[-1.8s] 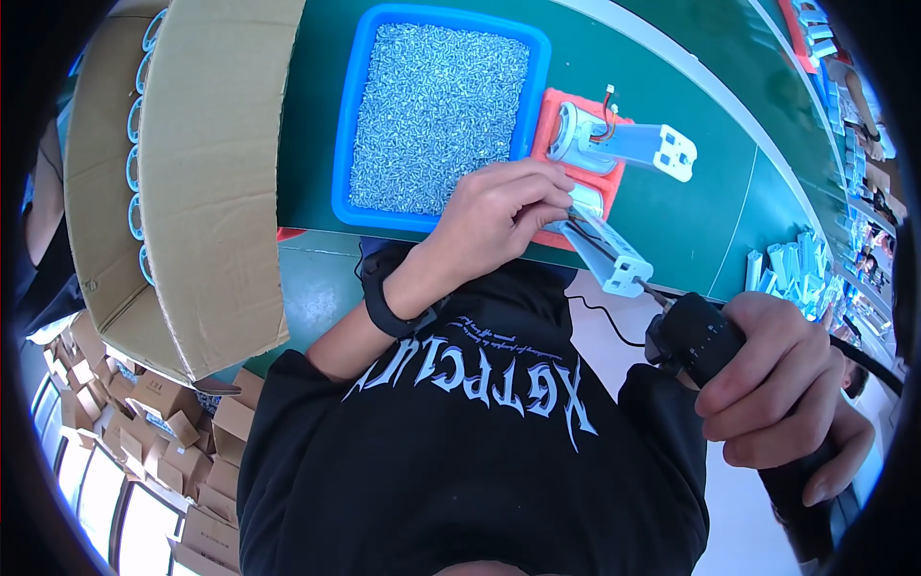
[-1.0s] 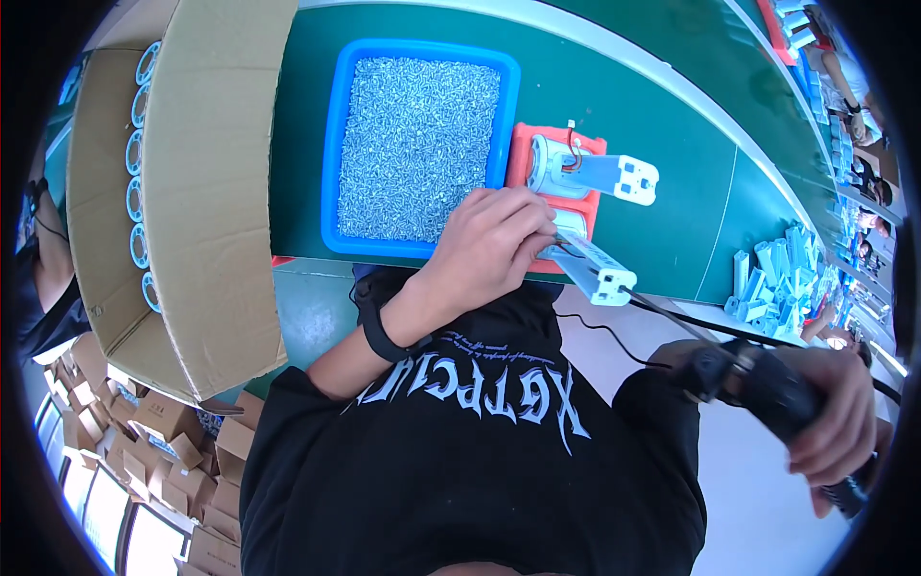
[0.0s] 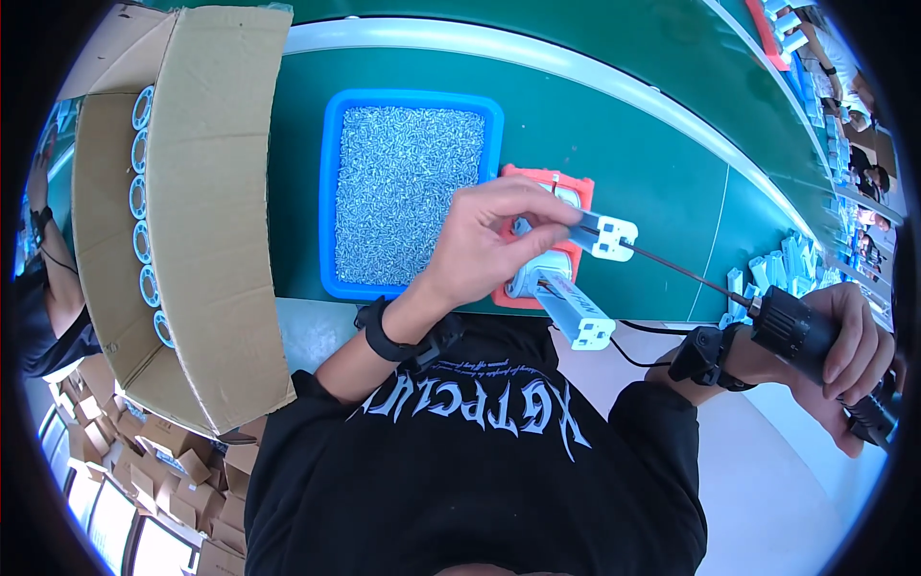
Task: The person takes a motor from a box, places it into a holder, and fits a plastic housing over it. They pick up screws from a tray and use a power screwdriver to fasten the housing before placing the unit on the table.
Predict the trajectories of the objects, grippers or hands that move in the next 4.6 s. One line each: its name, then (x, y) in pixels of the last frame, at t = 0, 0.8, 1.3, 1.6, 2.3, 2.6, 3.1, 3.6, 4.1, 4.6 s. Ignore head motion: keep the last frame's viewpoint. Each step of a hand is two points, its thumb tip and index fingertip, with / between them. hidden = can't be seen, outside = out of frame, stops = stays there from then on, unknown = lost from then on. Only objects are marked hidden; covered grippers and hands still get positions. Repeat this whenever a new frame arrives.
black power screwdriver: (820, 353) (779, 362) (762, 360) (760, 354) (773, 336) (810, 344) (799, 341) (762, 365) (752, 356) (756, 351)
left hand: (560, 235)/(576, 221) (507, 231)/(513, 220) (465, 220)/(458, 220) (465, 207)/(460, 211) (548, 218)/(555, 211) (542, 220)/(551, 210) (548, 244)/(559, 233) (464, 240)/(463, 228) (460, 221)/(458, 221) (489, 216)/(489, 208)
right hand: (846, 466)/(872, 406) (789, 481)/(808, 424) (760, 461)/(780, 414) (757, 455)/(774, 406) (799, 477)/(872, 386) (843, 463)/(882, 400) (840, 463)/(881, 387) (775, 526)/(851, 460) (762, 533)/(849, 461) (766, 530)/(847, 455)

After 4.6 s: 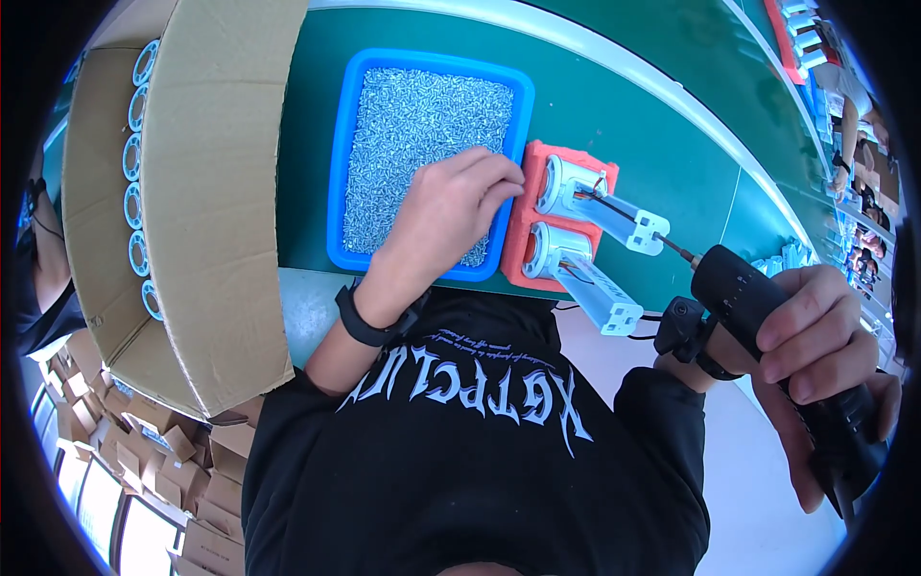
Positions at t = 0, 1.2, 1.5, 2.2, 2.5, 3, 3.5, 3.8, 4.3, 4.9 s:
black power screwdriver: (780, 343) (775, 349) (787, 353) (794, 351) (793, 353) (762, 384) (745, 374) (747, 364) (778, 327) (789, 305)
left hand: (511, 189)/(511, 181) (562, 195)/(570, 177) (559, 200)/(568, 185) (563, 211)/(576, 194) (555, 218)/(573, 201) (549, 202)/(562, 195) (536, 187)/(550, 175) (559, 190)/(569, 176) (563, 201)/(570, 181) (565, 191)/(570, 176)
right hand: (778, 516)/(863, 440) (756, 481)/(794, 409) (787, 514)/(849, 449) (812, 492)/(863, 427) (817, 490)/(865, 420) (759, 515)/(821, 465) (738, 447)/(765, 441) (744, 438)/(775, 434) (777, 475)/(798, 384) (800, 462)/(817, 367)

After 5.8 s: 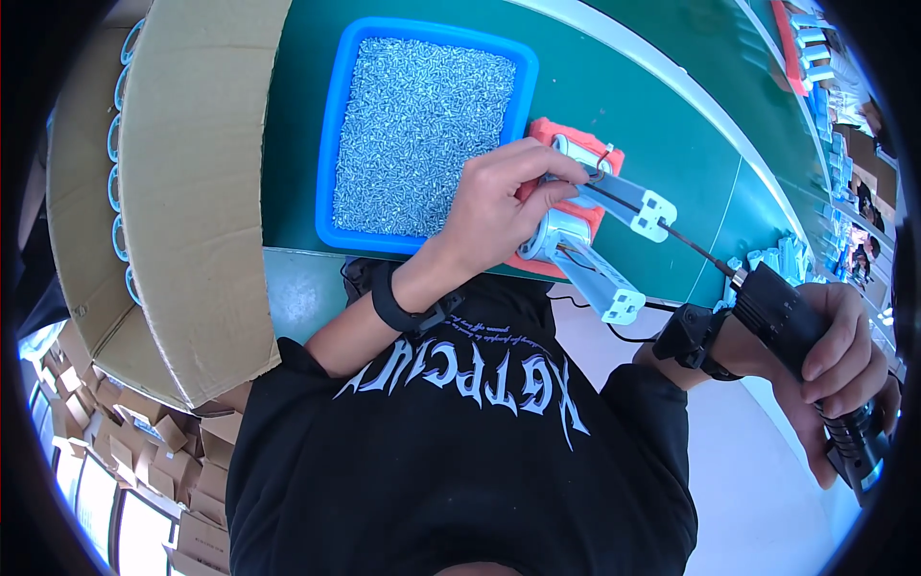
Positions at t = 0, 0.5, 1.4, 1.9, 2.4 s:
black power screwdriver: (809, 353) (807, 346) (784, 349) (772, 349) (817, 402)
left hand: (564, 186)/(573, 174) (557, 191)/(588, 188) (570, 204)/(589, 167) (562, 203)/(585, 168) (563, 192)/(582, 160)
right hand: (814, 491)/(863, 440) (820, 481)/(863, 430) (784, 482)/(806, 402) (778, 435)/(814, 417) unknown

